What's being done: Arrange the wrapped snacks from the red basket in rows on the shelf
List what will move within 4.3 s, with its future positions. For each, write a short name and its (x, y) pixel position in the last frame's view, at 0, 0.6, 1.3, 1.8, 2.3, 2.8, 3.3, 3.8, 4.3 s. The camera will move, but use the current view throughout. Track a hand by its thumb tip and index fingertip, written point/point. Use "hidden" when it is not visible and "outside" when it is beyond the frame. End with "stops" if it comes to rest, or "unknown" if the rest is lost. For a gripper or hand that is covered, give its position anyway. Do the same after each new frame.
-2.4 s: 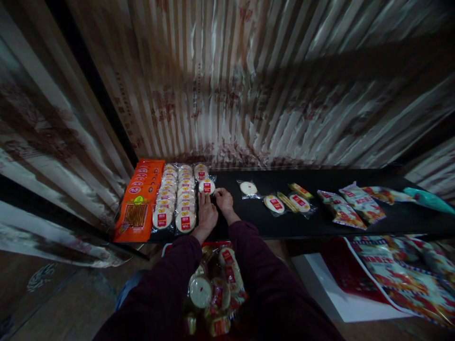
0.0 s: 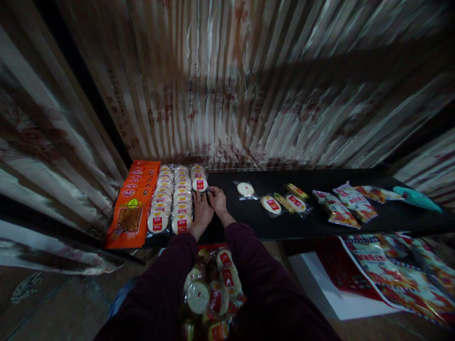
left hand: (206, 202)/(207, 194) (211, 224)/(213, 210) (201, 275)/(210, 251) (185, 309)/(184, 282) (187, 310)/(186, 293) (184, 304)/(183, 292) (185, 299)/(184, 288) (188, 320)/(195, 309) (188, 325)/(197, 316)
right hand: (210, 193)/(208, 189) (212, 210)/(205, 209) (209, 247)/(202, 241) (209, 292)/(201, 280) (207, 303)/(202, 286) (208, 302)/(204, 289) (209, 297)/(208, 285) (212, 302)/(212, 285) (214, 297)/(213, 285)

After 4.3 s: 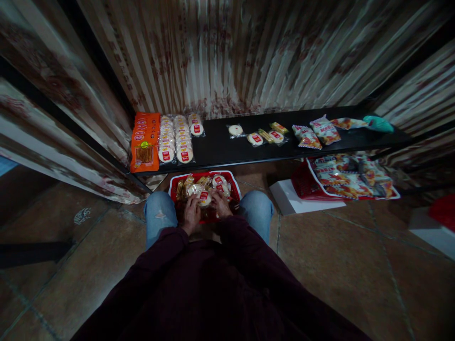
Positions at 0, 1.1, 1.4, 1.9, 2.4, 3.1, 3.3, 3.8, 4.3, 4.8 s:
left hand: (196, 208)/(202, 203) (204, 202)/(203, 199) (204, 199)/(203, 197) (201, 197)/(200, 191) (200, 197)/(195, 191) unknown

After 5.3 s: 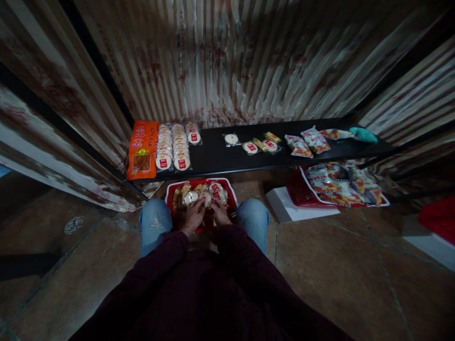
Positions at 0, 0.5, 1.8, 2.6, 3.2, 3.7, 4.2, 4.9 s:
round wrapped rice cracker with red label: (205, 199) (204, 201) (205, 186) (207, 164) (204, 152) (203, 146) (198, 141) (196, 139)
left hand: (203, 210)/(207, 201) (197, 208)/(197, 200) (198, 191)/(198, 187) (199, 174)/(201, 167) (201, 163)/(202, 156) (204, 156)/(204, 150) (201, 150)/(202, 145) (200, 148)/(200, 144)
right hand: (209, 203)/(209, 198) (210, 202)/(208, 199) (212, 190)/(212, 186) (213, 169)/(214, 166) (210, 157)/(211, 156) (209, 150)/(209, 149) (205, 145)/(206, 145) (204, 144)/(203, 144)

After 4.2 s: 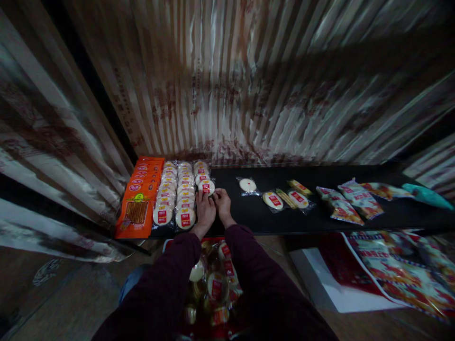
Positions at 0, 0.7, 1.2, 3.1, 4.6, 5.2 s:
round wrapped rice cracker with red label: (196, 271) (196, 271) (196, 271) (196, 271) (200, 275) (205, 280)

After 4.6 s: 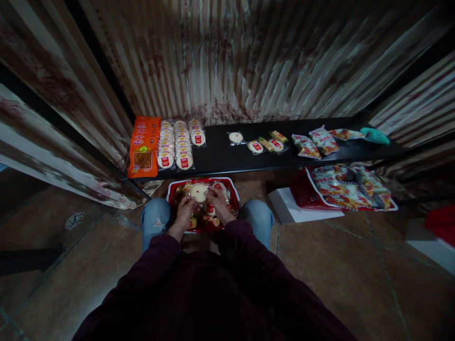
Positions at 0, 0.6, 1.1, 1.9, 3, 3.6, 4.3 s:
left hand: (196, 198)/(193, 199) (198, 200)/(196, 198) (208, 205)/(203, 195) (200, 202)/(200, 201) (200, 201)/(197, 199) (201, 202)/(198, 199) (196, 201)/(196, 197)
right hand: (206, 192)/(207, 188) (212, 191)/(213, 193) (209, 191)/(210, 194) (209, 197)/(210, 192) (210, 200)/(212, 200) stops

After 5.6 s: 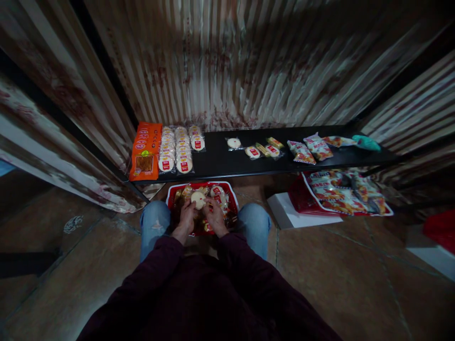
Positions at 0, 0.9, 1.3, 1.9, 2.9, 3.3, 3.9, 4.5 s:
round wrapped rice cracker with red label: (198, 200) (203, 193) (204, 191) (205, 178) (206, 156) (204, 153) (203, 148) (202, 148)
left hand: (196, 202)/(195, 198) (202, 202)/(200, 193) (202, 200)/(199, 192) (201, 184)/(199, 180) (201, 165)/(201, 157) (202, 161)/(202, 154) (204, 156)/(202, 151) (204, 156)/(203, 150)
right hand: (205, 206)/(204, 201) (204, 199)/(203, 197) (210, 194)/(210, 192) unknown

